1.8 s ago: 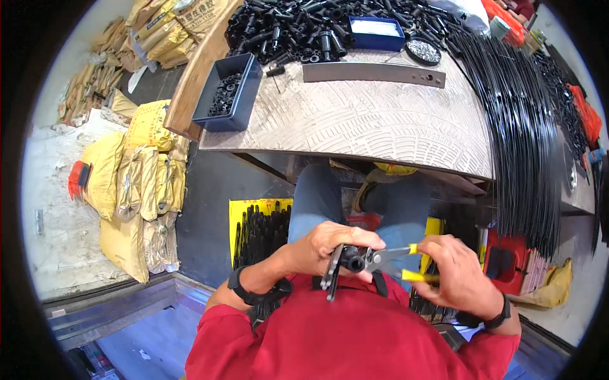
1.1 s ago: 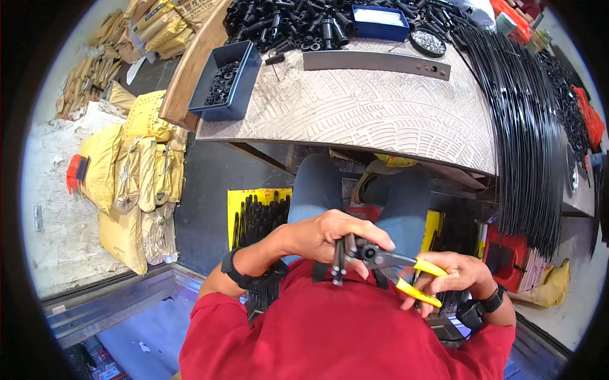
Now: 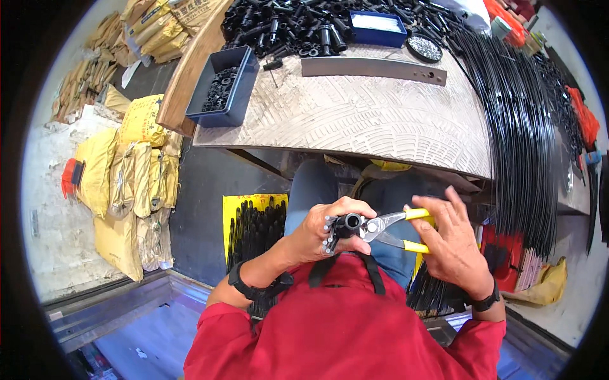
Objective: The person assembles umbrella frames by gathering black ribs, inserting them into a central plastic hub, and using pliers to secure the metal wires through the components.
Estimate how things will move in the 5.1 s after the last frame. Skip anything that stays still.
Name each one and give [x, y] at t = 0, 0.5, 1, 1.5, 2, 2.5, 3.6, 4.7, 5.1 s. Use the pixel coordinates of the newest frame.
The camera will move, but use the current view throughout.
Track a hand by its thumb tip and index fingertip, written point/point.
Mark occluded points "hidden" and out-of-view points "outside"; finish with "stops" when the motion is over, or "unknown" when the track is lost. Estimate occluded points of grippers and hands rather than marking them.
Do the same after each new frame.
yellow-handled pliers: [392, 230] [373, 223] [366, 212] [366, 211] [371, 254] [375, 216] [377, 232] [361, 217] [366, 244]
black umbrella rib bundle with tubular hub and wires: [341, 230] [328, 217] [296, 218] [276, 226] [283, 245] [294, 222] [311, 212] [290, 211] [323, 187]
left hand: [369, 255]/[369, 217] [361, 241]/[356, 202] [343, 225]/[330, 171] [319, 222]/[307, 172] [324, 277]/[342, 233] [343, 244]/[340, 199] [343, 249]/[357, 202] [295, 217]/[345, 191] [314, 194]/[356, 197]
right hand: [428, 241]/[417, 220] [384, 233]/[384, 216] [369, 230]/[368, 216] [376, 211]/[366, 196] [396, 286]/[378, 253] [399, 223]/[393, 197] [394, 258]/[397, 227] [382, 226]/[376, 210] [395, 249]/[383, 284]

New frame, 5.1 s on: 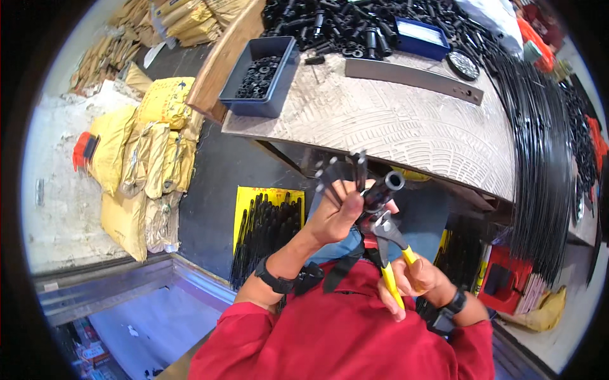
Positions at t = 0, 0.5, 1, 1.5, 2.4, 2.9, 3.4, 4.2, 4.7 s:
yellow-handled pliers: [393, 253] [390, 227] [393, 217] [383, 215] [385, 215] [386, 214] [391, 226] [405, 244] [393, 233]
black umbrella rib bundle with tubular hub and wires: [360, 192] [329, 180] [315, 204] [308, 203] [313, 207] [313, 206] [324, 214] [344, 211] [315, 200]
left hand: [354, 199]/[388, 204] [329, 190]/[371, 195] [322, 216]/[358, 189] [318, 218]/[353, 192] [321, 221]/[357, 194] [322, 220]/[356, 190] [328, 224]/[364, 199] [340, 220]/[378, 207] [319, 212]/[363, 208]
right hand: [420, 260]/[405, 293] [399, 251]/[390, 256] [415, 229]/[413, 198] [401, 228]/[397, 212] [404, 223]/[397, 195] [408, 220]/[401, 197] [418, 240]/[413, 227] [415, 272]/[412, 272] [400, 261]/[394, 249]

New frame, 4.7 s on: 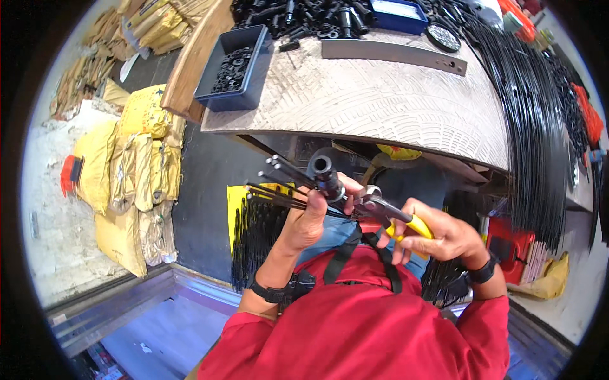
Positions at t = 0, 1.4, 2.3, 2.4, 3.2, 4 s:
yellow-handled pliers: [392, 215] [458, 26] [457, 139] [460, 151] [479, 206] [416, 193]
black umbrella rib bundle with tubular hub and wires: [306, 188] [342, 182] [364, 180] [363, 193] [384, 236] [326, 206]
left hand: [313, 200]/[358, 192] [348, 186]/[368, 179] [371, 183]/[400, 163] [371, 197]/[398, 175] [402, 247]/[410, 222] [343, 219]/[370, 195]
right hand: [403, 244]/[396, 232] [456, 46]/[463, 48] [407, 172]/[408, 152] [402, 180]/[404, 162] [403, 231]/[415, 223] [376, 211]/[379, 198]

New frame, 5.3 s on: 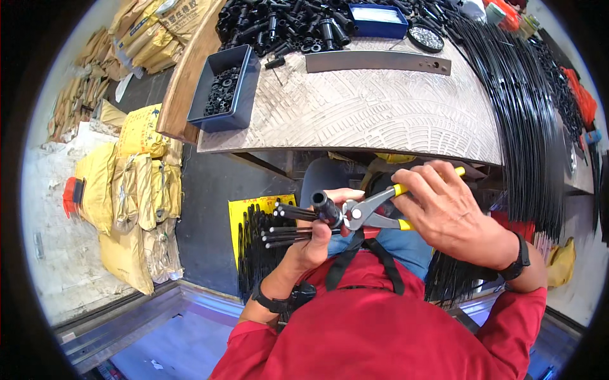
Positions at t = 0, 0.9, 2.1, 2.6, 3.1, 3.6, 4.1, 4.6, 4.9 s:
yellow-handled pliers: [385, 208] [400, 209] [418, 103] stops
black umbrella rib bundle with tubular hub and wires: [309, 221] [308, 214] [372, 193] [359, 183] [304, 183] [318, 162] [347, 170] [336, 158] [417, 129]
short black plastic ring hub: hidden hidden hidden hidden hidden [331, 40] [319, 50] [321, 46] [428, 105]
left hand: [320, 230]/[355, 194] [324, 230]/[348, 193] [375, 207]/[367, 170] [361, 188]/[360, 166] [311, 203]/[322, 181] [327, 175]/[328, 154] [353, 186]/[360, 166] [352, 172]/[345, 147] [424, 141]/[418, 119]
right hand: [414, 212]/[413, 202] [415, 223]/[414, 199] [343, 213]/[349, 213] [362, 184]/[370, 168] [331, 113]/[327, 110] [328, 42]/[329, 34] [322, 46]/[322, 47] [332, 60]/[321, 50] [441, 127]/[425, 104]

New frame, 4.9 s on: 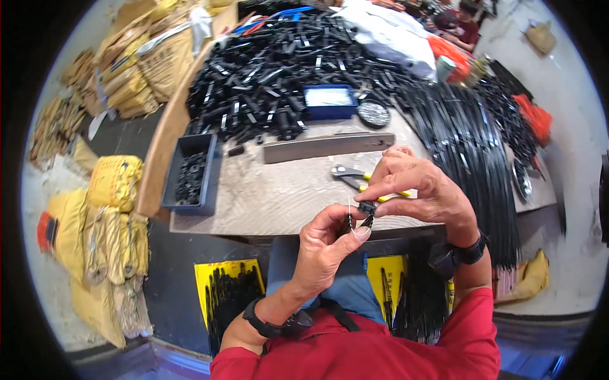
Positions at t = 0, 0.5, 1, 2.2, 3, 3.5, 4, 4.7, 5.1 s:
black umbrella rib bundle with tubular hub and wires: [358, 224] [387, 220] [385, 213] [361, 216] [353, 227] [328, 260] [305, 298] [312, 287] [310, 285]
short black plastic ring hub: [366, 206] [396, 205] [396, 198] [372, 197] [362, 212] [328, 247] [300, 295] [290, 286] [294, 283]
left hand: [364, 233]/[359, 216] [395, 226]/[391, 213] [395, 221]/[390, 205] [359, 214]/[357, 198] [357, 227]/[355, 204] [324, 259]/[324, 236] [298, 302]/[301, 282] [289, 297]/[286, 282] [291, 289]/[289, 274]
right hand: [377, 223]/[364, 205] [403, 210]/[396, 200] [404, 201]/[400, 194] [376, 209]/[380, 194] [363, 224]/[366, 210] [329, 264]/[338, 252] [310, 303]/[313, 282] [296, 294]/[303, 273] [298, 289]/[303, 272]

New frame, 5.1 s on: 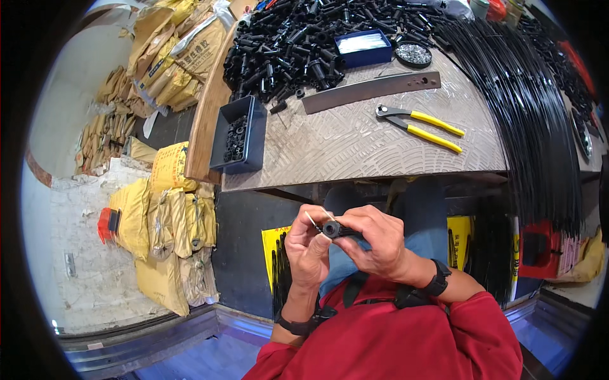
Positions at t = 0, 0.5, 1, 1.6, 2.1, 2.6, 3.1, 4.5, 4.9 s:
yellow-handled pliers: [418, 125] [418, 125] [418, 125] [418, 125] [410, 119] [388, 198] [397, 250] [403, 269] [400, 243]
black umbrella rib bundle with tubular hub and wires: [349, 231] [336, 236] [343, 248] [345, 256] [333, 240] [338, 234] [349, 256] [354, 264] [348, 258]
short black plastic ring hub: [331, 229] [311, 238] [325, 251] [332, 255] [326, 232] [332, 226] [345, 252] [349, 261] [344, 255]
left hand: [326, 234]/[326, 219] [320, 240]/[311, 210] [336, 256]/[332, 226] [353, 271]/[345, 250] [308, 243]/[350, 228] [320, 238]/[353, 230] [360, 273]/[367, 220] [365, 295]/[379, 248] [361, 283]/[367, 227]
right hand: [338, 237]/[340, 216] [336, 243]/[335, 226] [345, 242]/[344, 235] [357, 249]/[350, 243] [425, 137]/[437, 126] [422, 186]/[391, 170] [423, 265]/[425, 244] [436, 280]/[424, 271] [432, 252]/[414, 242]

